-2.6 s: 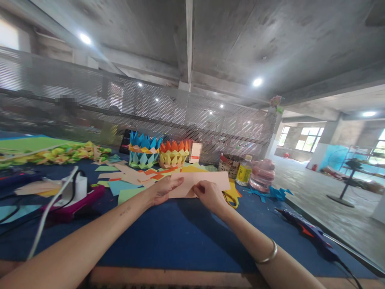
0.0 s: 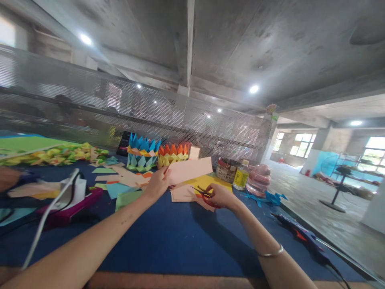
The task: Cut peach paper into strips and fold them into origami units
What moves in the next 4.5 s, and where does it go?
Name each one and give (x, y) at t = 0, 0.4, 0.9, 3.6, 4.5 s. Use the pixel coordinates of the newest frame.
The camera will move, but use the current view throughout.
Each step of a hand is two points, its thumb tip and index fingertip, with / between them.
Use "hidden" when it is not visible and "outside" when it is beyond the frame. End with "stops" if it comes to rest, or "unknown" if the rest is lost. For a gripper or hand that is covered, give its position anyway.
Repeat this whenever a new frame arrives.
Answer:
red and yellow scissors: (206, 193) (200, 194) (200, 193) (199, 195) hidden
peach paper strip: (190, 170) (189, 159) (193, 157) (197, 170) (194, 174)
peach paper square: (177, 174) (173, 166) (174, 167) (178, 175) (179, 177)
left hand: (171, 169)/(175, 170) (168, 163)/(171, 162) (171, 164)/(176, 169) (180, 169)/(182, 175) (182, 171)/(184, 178)
right hand: (206, 199)/(207, 191) (192, 195)/(194, 194) (192, 187)/(193, 198) (188, 191)/(193, 196) unknown

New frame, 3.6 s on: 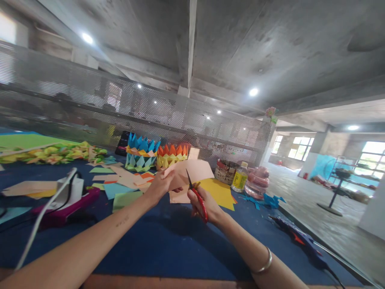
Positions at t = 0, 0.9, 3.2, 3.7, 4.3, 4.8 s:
peach paper square: (177, 176) (178, 178) (182, 182) (182, 182) (182, 183) (184, 185)
left hand: (179, 170)/(181, 177) (181, 172)/(183, 179) (186, 179)/(188, 181) (187, 178)/(189, 180) (186, 179)/(189, 186) (188, 182)/(191, 184)

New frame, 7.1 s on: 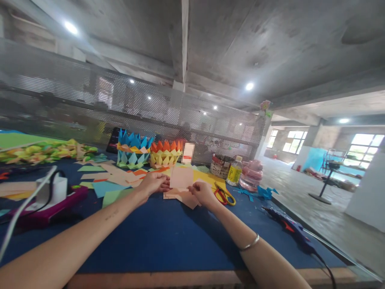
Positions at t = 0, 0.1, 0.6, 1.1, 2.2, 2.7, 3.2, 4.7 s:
peach paper strip: hidden hidden hidden hidden (202, 193) (203, 191) (204, 164) (196, 174)
peach paper square: (181, 177) (181, 178) (174, 177) (170, 165) (182, 187) (182, 187) (178, 173) (179, 179)
peach paper square: (183, 178) (184, 179) (184, 178) (181, 183) (197, 200) stops
left hand: (171, 179)/(170, 180) (171, 178)/(171, 180) (169, 179)/(167, 180) (164, 166)/(161, 170) (172, 180)/(170, 183) (172, 180)/(170, 183) (173, 173)/(170, 177) (174, 173)/(172, 174)
right hand: (189, 187)/(191, 194) (190, 187)/(191, 194) (191, 187)/(192, 191) (191, 188)/(191, 192) (198, 188)/(206, 185) (205, 185)/(207, 185) (216, 169)/(218, 169) (195, 172)/(190, 177)

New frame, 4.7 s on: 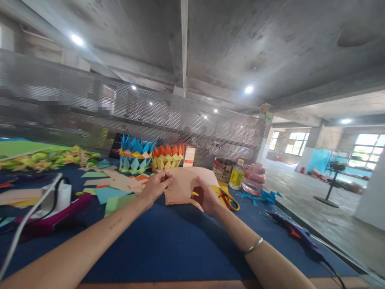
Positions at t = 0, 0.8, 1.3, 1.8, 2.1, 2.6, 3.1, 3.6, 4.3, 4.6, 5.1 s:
left hand: (176, 178)/(174, 179) (175, 180)/(172, 175) (177, 177)/(176, 175) (174, 177)/(171, 170) (171, 172)/(167, 166) (173, 175)/(171, 173) (174, 178)/(172, 179) (172, 177)/(169, 177) (172, 177)/(167, 176) (171, 176)/(166, 174) (170, 175)/(165, 169)
right hand: (197, 177)/(192, 182) (190, 184)/(189, 188) (189, 186)/(189, 187) (189, 184)/(189, 186) (190, 184)/(190, 185) (191, 184)/(191, 186) (194, 180)/(192, 186) (193, 184)/(191, 185) stops

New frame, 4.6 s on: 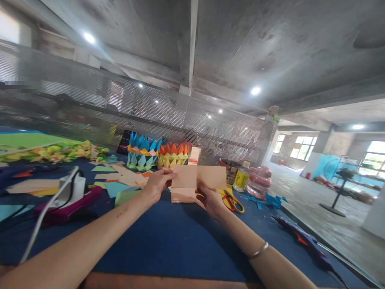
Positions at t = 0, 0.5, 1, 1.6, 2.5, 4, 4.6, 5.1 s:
red and yellow scissors: (232, 201) (232, 201) (232, 201) (232, 201) (232, 201) (232, 202) (203, 194) (202, 194)
peach paper strip: (203, 177) (203, 178) (200, 175) (199, 176) (198, 178) (188, 171) (182, 161) (186, 163)
peach paper square: (184, 177) (184, 177) (183, 175) (183, 176) (180, 181) (174, 177) (168, 169) (172, 170)
left hand: (178, 175)/(173, 173) (178, 174)/(172, 168) (177, 174)/(171, 168) (179, 174)/(173, 168) (186, 179)/(188, 177) (180, 174)/(178, 173) (173, 165)/(172, 166) (178, 168)/(176, 168)
right hand: (198, 184)/(198, 184) (198, 184)/(198, 185) (197, 183)/(197, 185) (195, 184)/(194, 186) (191, 188)/(190, 191) (231, 203)/(233, 201) (196, 194)/(198, 190) (193, 189)/(198, 198)

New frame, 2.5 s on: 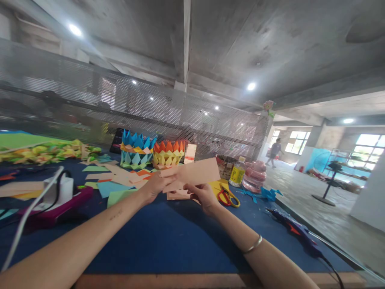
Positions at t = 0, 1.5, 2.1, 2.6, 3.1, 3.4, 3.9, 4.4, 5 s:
red and yellow scissors: (227, 197) (228, 196) (198, 190) (197, 190) stops
peach paper strip: (193, 174) (183, 167) (176, 157) (181, 160) (184, 162) (184, 162) (184, 162) (183, 163) (187, 167)
peach paper square: (174, 178) (169, 174) (162, 166) (167, 168) (169, 170) (169, 170) (169, 170) (169, 170) (172, 174)
left hand: (181, 176)/(183, 173) (174, 171)/(173, 170) (168, 162)/(166, 164) (172, 165)/(171, 165) (175, 167)/(175, 165) (175, 166)/(176, 166) (176, 166)/(175, 165) (175, 166)/(174, 166) (178, 170)/(179, 168)
right hand: (186, 185)/(185, 188) (227, 198)/(229, 196) (192, 191)/(194, 187) (188, 185)/(194, 194) stops

